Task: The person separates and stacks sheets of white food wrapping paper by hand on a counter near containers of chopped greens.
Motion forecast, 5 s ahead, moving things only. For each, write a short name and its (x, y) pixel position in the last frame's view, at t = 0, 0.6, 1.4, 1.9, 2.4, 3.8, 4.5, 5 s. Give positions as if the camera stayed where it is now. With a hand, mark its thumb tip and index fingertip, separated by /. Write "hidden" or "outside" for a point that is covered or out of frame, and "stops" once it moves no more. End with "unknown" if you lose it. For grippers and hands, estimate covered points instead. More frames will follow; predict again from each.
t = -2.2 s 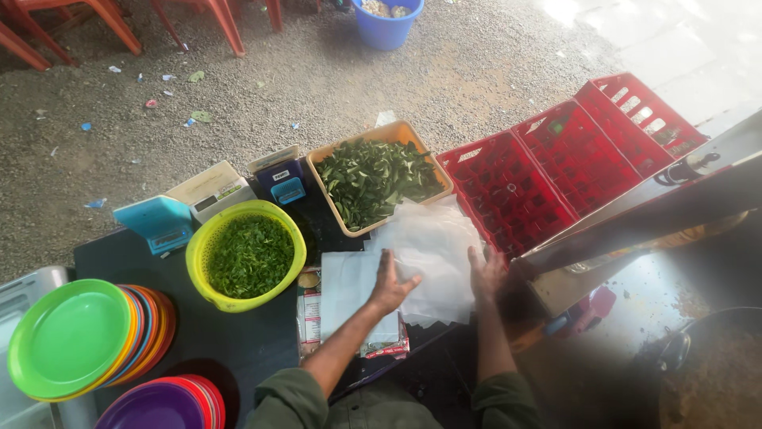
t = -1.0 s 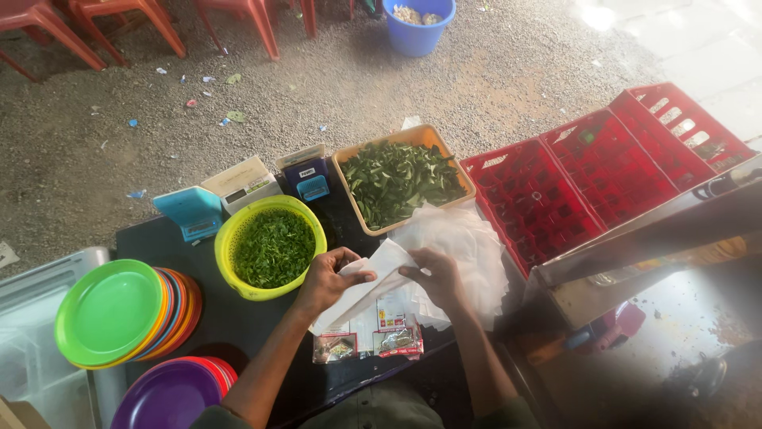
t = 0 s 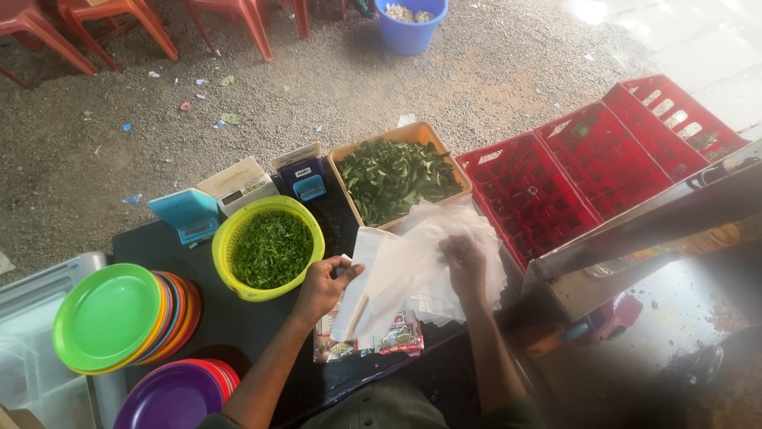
bunch of white wrapping sheets: (367, 284) (357, 291) (378, 272) (366, 269) (346, 266) (366, 281) (351, 278) (346, 267)
left hand: (361, 267)/(357, 275) (365, 282)/(358, 284) (323, 262)/(336, 258) (353, 267)/(349, 260) (339, 265)/(336, 260) (349, 273)/(338, 278) (334, 271)/(331, 266) (337, 274)/(339, 255)
right hand: (444, 243)/(444, 243) (418, 266)/(427, 232) (443, 245)/(442, 241) (435, 253)/(435, 244) (478, 240)/(489, 234) (417, 260)/(425, 235) (468, 251)/(494, 229) (460, 250)/(477, 230)

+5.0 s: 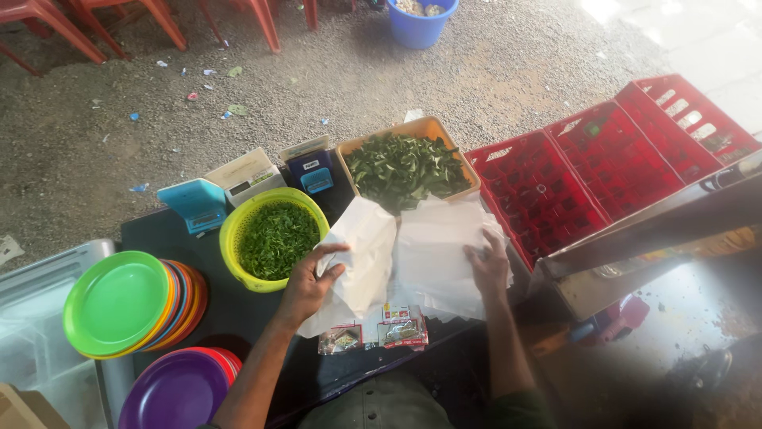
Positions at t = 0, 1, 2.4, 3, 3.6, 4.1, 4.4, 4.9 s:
bunch of white wrapping sheets: (354, 262) (367, 278) (343, 286) (391, 277) hidden hidden hidden hidden
red and white printed plastic packet: (373, 315) (373, 315) (373, 315) (373, 315) (373, 315) (372, 295) (365, 308) (360, 316)
left hand: (344, 269)/(347, 250) (350, 268)/(345, 264) (346, 273)/(346, 258) (357, 264)/(348, 238) (434, 277)/(406, 234) (362, 320)/(358, 317) (364, 326)/(358, 324) (361, 329)/(354, 328)
right hand: (466, 248)/(484, 229) (418, 256)/(417, 248) (466, 247)/(498, 230) (426, 274)/(432, 259) (481, 252)/(501, 245) (367, 357)/(364, 330) (364, 343)/(360, 334) (361, 343)/(362, 337)

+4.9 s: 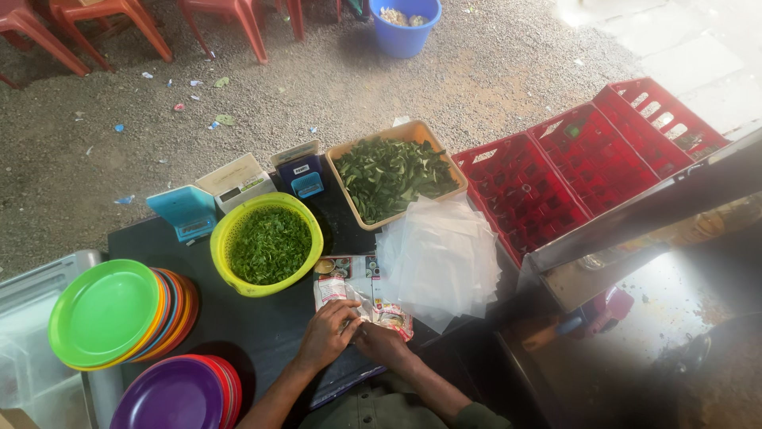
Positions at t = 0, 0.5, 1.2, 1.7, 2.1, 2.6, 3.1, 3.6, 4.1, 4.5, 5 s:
bunch of white wrapping sheets: hidden (354, 327) (371, 280) (342, 296) (355, 288) (357, 294) (357, 298) (344, 294) (335, 307) (341, 302) (341, 304)
red and white printed plastic packet: (361, 299) (357, 289) (383, 291) stops
left hand: (359, 323)/(353, 322) (346, 300)/(344, 297) (361, 285)/(357, 278) (340, 289)/(336, 288) (324, 282)/(332, 285) (356, 284)/(361, 284) (361, 283)/(350, 297) (338, 272)/(332, 260) (351, 277)/(346, 260) (330, 349)/(345, 328) (334, 333)/(341, 337)
right hand: (359, 340)/(359, 334) (383, 340)/(379, 330) (407, 280)/(407, 264) (412, 276)/(410, 271) (396, 278)/(394, 278) (414, 275)/(412, 268) (428, 276)/(432, 260) (478, 250)/(482, 236) (421, 272)/(443, 251) (435, 261)/(446, 242) (356, 276)/(368, 257)

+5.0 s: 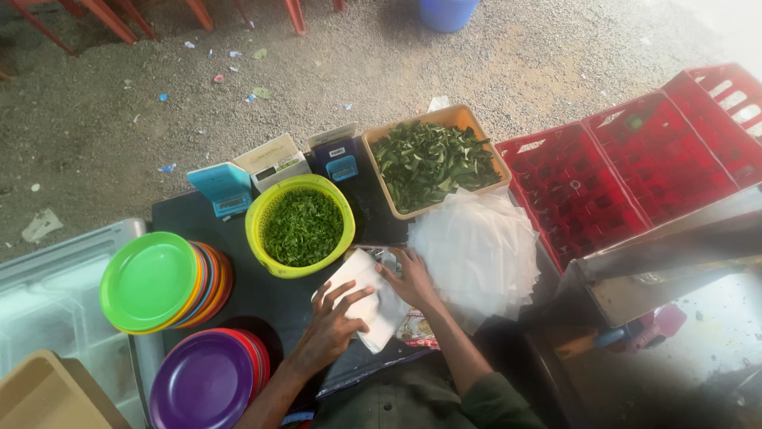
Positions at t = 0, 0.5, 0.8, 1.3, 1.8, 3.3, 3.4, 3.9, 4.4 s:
bunch of white wrapping sheets: (363, 299) (383, 275) (380, 280) (345, 268) (347, 268) (389, 278) (388, 279) (359, 251) (362, 262)
left hand: (355, 329)/(362, 333) (328, 267)/(329, 252) (357, 271)/(361, 267) (305, 271)/(304, 267) (396, 305)/(385, 268) (355, 265)/(356, 262) (361, 271)/(358, 262) (337, 260)/(338, 253) (332, 264)/(332, 251)
right hand: (380, 269)/(393, 249) (413, 261)/(422, 234) (406, 263)/(424, 234) (474, 255)/(469, 248) (486, 252)/(481, 245) (453, 273)/(447, 266) (447, 272)/(440, 269) (485, 259)/(477, 263) (505, 244)/(511, 247)

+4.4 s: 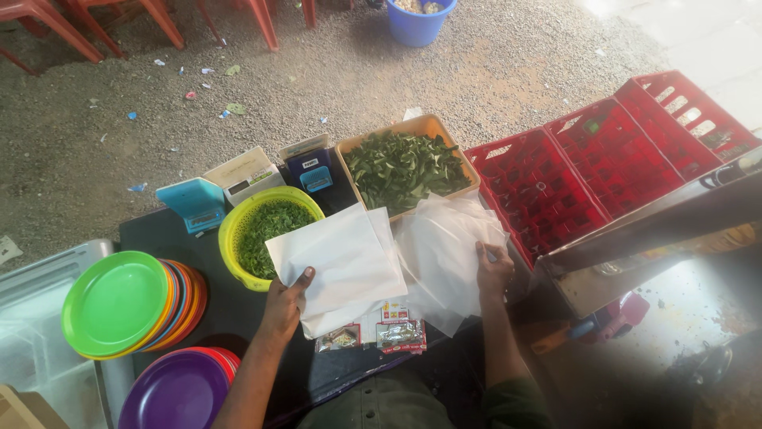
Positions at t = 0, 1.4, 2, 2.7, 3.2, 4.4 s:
bunch of white wrapping sheets: (339, 267) (338, 278) (338, 270) (345, 270) (354, 276) (355, 262)
left hand: (310, 271)/(310, 258) (314, 269)/(287, 235) (311, 261)/(317, 263) (333, 273)/(331, 264) (333, 275)/(332, 264) (324, 259)/(331, 279)
right hand: (480, 244)/(486, 246) (437, 259)/(437, 254) (476, 248)/(481, 239) (445, 245)/(452, 233) (414, 265)/(411, 259) (452, 253)/(446, 264)

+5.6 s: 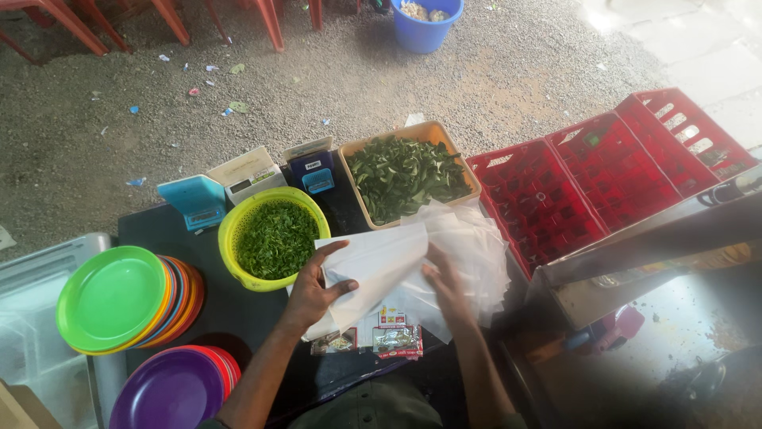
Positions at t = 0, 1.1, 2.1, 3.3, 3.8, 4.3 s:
bunch of white wrapping sheets: (361, 276) (361, 279) (358, 290) (341, 288) (362, 290) (346, 274)
left hand: (358, 287)/(347, 246) (354, 280)/(328, 239) (353, 298)/(346, 276) (334, 276)/(336, 273) (355, 280)/(348, 263) (343, 274)/(345, 270)
right hand: (425, 268)/(426, 247) (434, 264)/(439, 245) (409, 278)/(407, 265) (467, 255)/(483, 241) (397, 273)/(395, 262) (453, 254)/(475, 239)

